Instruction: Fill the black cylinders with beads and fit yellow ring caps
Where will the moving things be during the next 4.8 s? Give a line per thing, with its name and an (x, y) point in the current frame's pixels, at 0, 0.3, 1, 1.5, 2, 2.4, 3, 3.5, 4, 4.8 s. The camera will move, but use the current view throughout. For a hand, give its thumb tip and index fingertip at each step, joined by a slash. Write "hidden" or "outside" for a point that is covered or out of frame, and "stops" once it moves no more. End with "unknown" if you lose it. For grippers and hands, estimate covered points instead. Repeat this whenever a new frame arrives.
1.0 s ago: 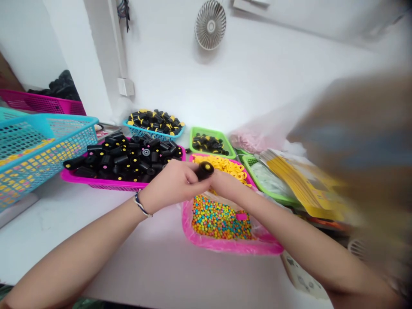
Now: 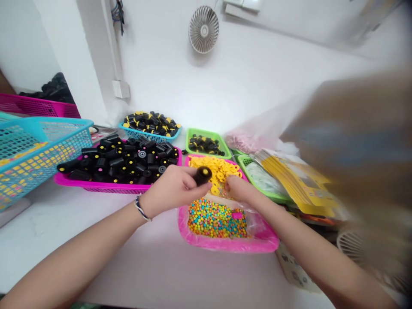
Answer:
black cylinder: (202, 176) (217, 201) (218, 201) (216, 201) (215, 201) (216, 200) (220, 209) (220, 209) (214, 204) (213, 197)
small pink scoop: (238, 215) (238, 215) (238, 215) (235, 214) (234, 211) (233, 208) (232, 203) (227, 198) (232, 215) hidden
left hand: (210, 187)/(187, 203) (224, 212)/(200, 220) (228, 213)/(225, 195) (226, 214)/(223, 202) (224, 211)/(222, 200) (226, 211)/(224, 199) (227, 223)/(229, 204) (228, 222)/(229, 204) (224, 212)/(215, 201) (222, 203)/(227, 194)
right hand: (222, 186)/(223, 182) (228, 192)/(225, 194) (235, 198)/(229, 193) (237, 218)/(233, 216) unknown

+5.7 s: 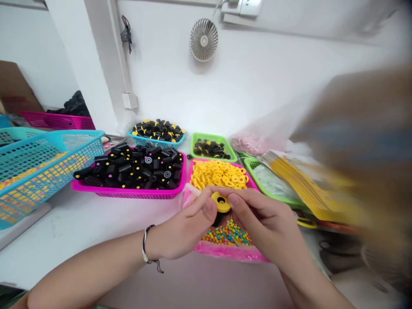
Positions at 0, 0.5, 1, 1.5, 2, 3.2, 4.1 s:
black cylinder: (221, 216) (217, 216) (210, 222) (213, 220) (226, 224) hidden hidden
yellow ring cap: (221, 203) (223, 204) (212, 209) (214, 200) (232, 209) hidden hidden
left hand: (218, 197)/(230, 203) (216, 190)/(229, 190) (208, 189)/(223, 201) (212, 183)/(229, 206) (223, 180)/(234, 178) (178, 177)/(177, 172) (174, 161)/(175, 160)
right hand: (230, 199)/(215, 189) (230, 201)/(216, 193) (214, 239)/(212, 204) (226, 225)/(214, 197) (242, 211)/(206, 183) (192, 169)/(190, 166) (215, 191)/(209, 178)

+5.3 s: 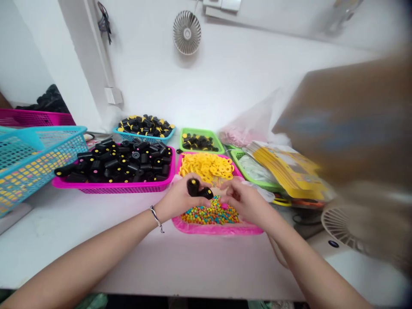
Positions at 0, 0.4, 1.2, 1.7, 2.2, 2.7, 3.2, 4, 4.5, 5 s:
small pink scoop: (225, 204) (227, 204) (210, 212) (214, 193) (221, 199) (219, 202) (217, 205) (202, 179) (218, 204) (218, 204)
black cylinder: (207, 193) (204, 190) (203, 189) (207, 196) (206, 194) (206, 189) (204, 187) (205, 190) (200, 184) (200, 182)
left hand: (214, 206)/(201, 187) (210, 198)/(200, 184) (209, 197)/(198, 181) (213, 208)/(205, 190) (212, 203)/(203, 188) (207, 198)/(206, 177) (207, 194)/(207, 182) (208, 198)/(204, 194) (203, 190)/(201, 172) (203, 188)/(198, 169)
right hand: (222, 199)/(217, 195) (227, 206)/(223, 210) (210, 212)/(208, 208) (217, 196)/(211, 190) (230, 200)/(222, 204) (219, 215)/(215, 216) (215, 207)/(216, 204) (208, 175)/(200, 175) (218, 179)/(211, 180) (213, 178)/(209, 177)

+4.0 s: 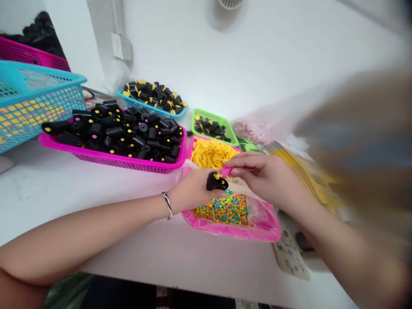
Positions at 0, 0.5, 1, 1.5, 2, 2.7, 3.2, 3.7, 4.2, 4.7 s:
small pink scoop: (225, 172) (237, 204) stops
black cylinder: (221, 184) (219, 176) (220, 174) (223, 177) (223, 180) (226, 191) (232, 193) (235, 203) (248, 164) hidden
black cylinder: (212, 181) (209, 176) (207, 173) (210, 173) (211, 176) (209, 173) (214, 172) (217, 177) (208, 167) (223, 205)
yellow ring cap: hidden hidden (230, 170) (235, 179) (231, 180) (228, 180) (237, 180) (241, 189) (254, 153) hidden
left hand: (225, 194)/(220, 188) (221, 184)/(222, 163) (222, 182)/(219, 159) (232, 188)/(222, 159) (229, 190)/(218, 166) (234, 186)/(219, 163) (238, 185)/(222, 163) (239, 194)/(228, 165) (235, 173)/(219, 157) (242, 218)/(228, 209)
right hand: (234, 168)/(223, 166) (238, 174)/(229, 173) (230, 171)/(224, 169) (237, 171)/(231, 169) (233, 172)/(230, 168) (223, 195)/(225, 175) (221, 203)/(240, 172) (221, 209)/(240, 183) (240, 174)/(253, 148) (217, 146)/(216, 145)

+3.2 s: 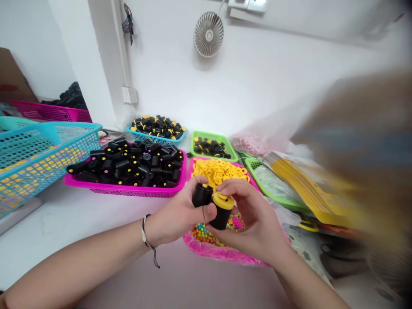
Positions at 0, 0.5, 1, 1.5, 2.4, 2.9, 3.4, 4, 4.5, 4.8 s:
black cylinder: (220, 215) (222, 225) (236, 184) hidden hidden hidden hidden hidden hidden hidden
black cylinder: (202, 196) (204, 200) (199, 190) (221, 227) (210, 201) (206, 216) (204, 205) (212, 215) (216, 134) hidden
yellow ring cap: (223, 201) (226, 210) (239, 173) hidden hidden hidden hidden hidden hidden hidden
yellow ring cap: hidden hidden hidden hidden (218, 201) (206, 203) (203, 191) (214, 200) hidden hidden
left hand: (219, 207)/(211, 186) (218, 216)/(216, 187) (222, 195)/(209, 180) (238, 240)/(227, 230) (216, 206)/(222, 206) (205, 185)/(216, 212) (199, 182)/(215, 198) (200, 177)/(225, 201) (122, 154)/(128, 141) (127, 159)/(129, 149)
right hand: (214, 225)/(223, 194) (213, 231)/(222, 205) (231, 194)/(238, 169) (213, 166)/(213, 165) (227, 190)/(228, 198) (204, 234)/(206, 195) (214, 212)/(219, 185) (221, 217)/(208, 197) (212, 134)/(216, 124) (140, 165)/(141, 157)

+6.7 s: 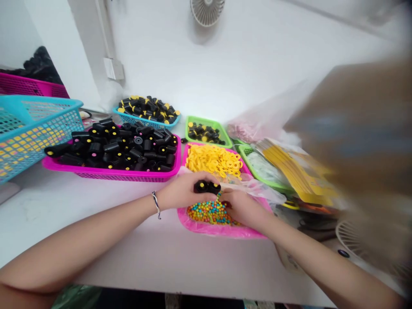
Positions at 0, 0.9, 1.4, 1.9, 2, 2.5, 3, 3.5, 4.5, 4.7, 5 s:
small pink scoop: (229, 196) (222, 188) (228, 181) (223, 200) (222, 204) (222, 199) (214, 178) (208, 178) (231, 205) stops
left hand: (215, 198)/(218, 182) (216, 205)/(219, 186) (216, 203)/(218, 186) (215, 201)/(217, 185) (215, 201)/(217, 185) (215, 198)/(216, 182) (216, 198)/(213, 185) (216, 198)/(210, 188) (215, 196)/(215, 180) stops

